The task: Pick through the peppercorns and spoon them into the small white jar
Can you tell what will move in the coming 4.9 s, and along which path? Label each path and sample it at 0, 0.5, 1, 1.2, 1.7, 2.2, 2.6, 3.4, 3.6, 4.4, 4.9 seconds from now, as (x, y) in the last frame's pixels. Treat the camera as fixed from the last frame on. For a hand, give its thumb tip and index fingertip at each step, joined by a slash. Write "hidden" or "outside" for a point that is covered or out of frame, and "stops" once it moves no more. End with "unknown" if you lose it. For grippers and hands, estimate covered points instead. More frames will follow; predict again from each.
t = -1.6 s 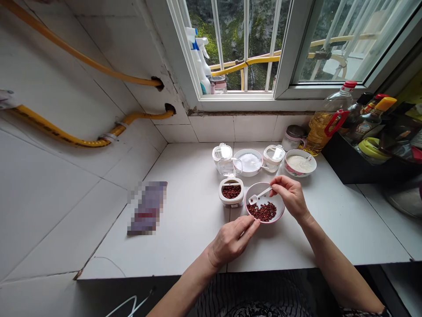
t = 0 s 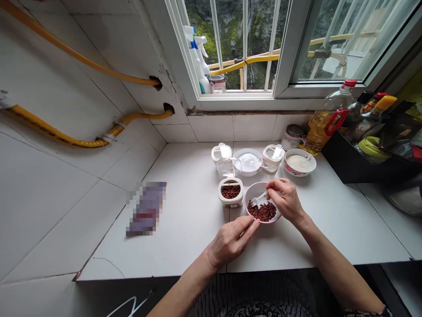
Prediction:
small white plastic spoon: (261, 196) (258, 201) (260, 194) (251, 185) (264, 194) (261, 197) (258, 189) (260, 197) (259, 198) (259, 200) (260, 197)
right hand: (270, 189)/(267, 195) (267, 191)/(264, 196) (272, 183)/(270, 186) (266, 183)/(263, 184) (273, 187)/(269, 191) (271, 188)/(268, 193) (270, 181)/(269, 182) (269, 189)/(264, 194) (268, 189)/(265, 194) (268, 190)/(265, 195) (270, 186)/(269, 187)

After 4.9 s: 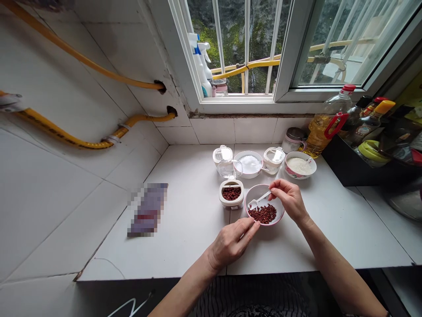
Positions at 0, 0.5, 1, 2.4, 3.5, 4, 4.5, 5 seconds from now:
small white plastic spoon: (260, 199) (251, 188) (261, 202) (262, 195) (260, 193) (258, 188) (261, 206) (264, 202)
right hand: (270, 188)/(269, 190) (267, 189)/(261, 192) (268, 193)/(264, 198) (271, 188)/(267, 192) (272, 183)/(271, 185) (273, 188)/(267, 190) (270, 195)/(266, 200) (273, 189)/(271, 192)

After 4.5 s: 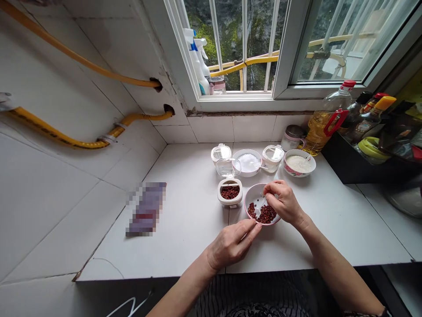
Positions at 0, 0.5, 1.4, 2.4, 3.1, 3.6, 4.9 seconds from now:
small white plastic spoon: (260, 204) (263, 200) (261, 201) (261, 201) (243, 188) (259, 200) (259, 196)
right hand: (269, 193)/(266, 198) (272, 187)/(270, 190) (269, 191)/(265, 195) (269, 190)/(267, 193) (257, 186)/(253, 189) (268, 190)/(263, 194) (269, 185)/(268, 186)

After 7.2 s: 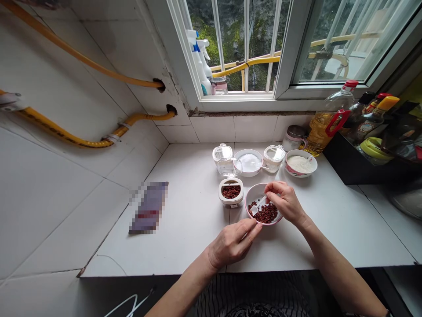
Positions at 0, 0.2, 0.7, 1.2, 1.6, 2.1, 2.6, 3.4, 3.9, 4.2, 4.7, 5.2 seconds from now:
small white plastic spoon: (260, 204) (260, 204) (262, 200) (262, 198) (244, 186) (265, 197) (264, 198) (266, 197) (265, 195) (258, 188) (262, 192) (259, 201)
right hand: (269, 193)/(265, 198) (268, 193)/(265, 198) (271, 191)/(267, 196) (271, 187)/(269, 189) (258, 186)/(252, 188) (272, 189)/(268, 193) (274, 190)/(271, 196) (276, 187)/(272, 189) (276, 187)/(272, 190) (270, 180)/(268, 182) (272, 186)/(267, 189) (269, 190)/(266, 194)

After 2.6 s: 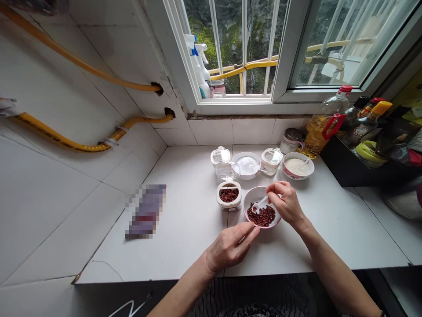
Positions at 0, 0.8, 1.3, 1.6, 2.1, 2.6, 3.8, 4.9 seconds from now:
small white plastic spoon: (262, 202) (264, 200) (263, 198) (256, 191) (259, 196) (257, 204) (257, 197) (259, 202)
right hand: (271, 193)/(269, 199) (274, 190)/(269, 192) (273, 190)/(270, 193) (268, 183)/(266, 185) (269, 189)/(265, 193) (267, 193)/(264, 197) (267, 186)/(266, 188) (267, 194)/(264, 199)

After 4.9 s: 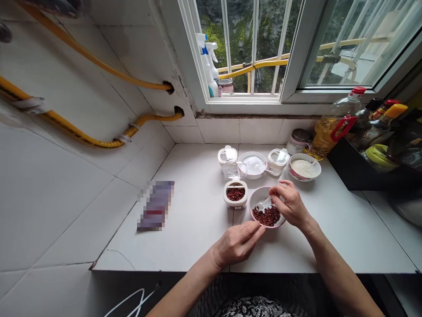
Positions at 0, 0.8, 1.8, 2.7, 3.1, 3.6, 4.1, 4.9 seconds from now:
small white plastic spoon: (265, 202) (265, 205) (249, 190) (262, 206) (264, 204) (263, 193) (266, 192) (266, 201)
right hand: (273, 195)/(270, 199) (274, 195)/(272, 199) (263, 192)/(257, 196) (272, 196)/(269, 201) (274, 194)/(271, 197) (274, 186)/(272, 188) (276, 189)/(271, 193) (275, 192)/(273, 195)

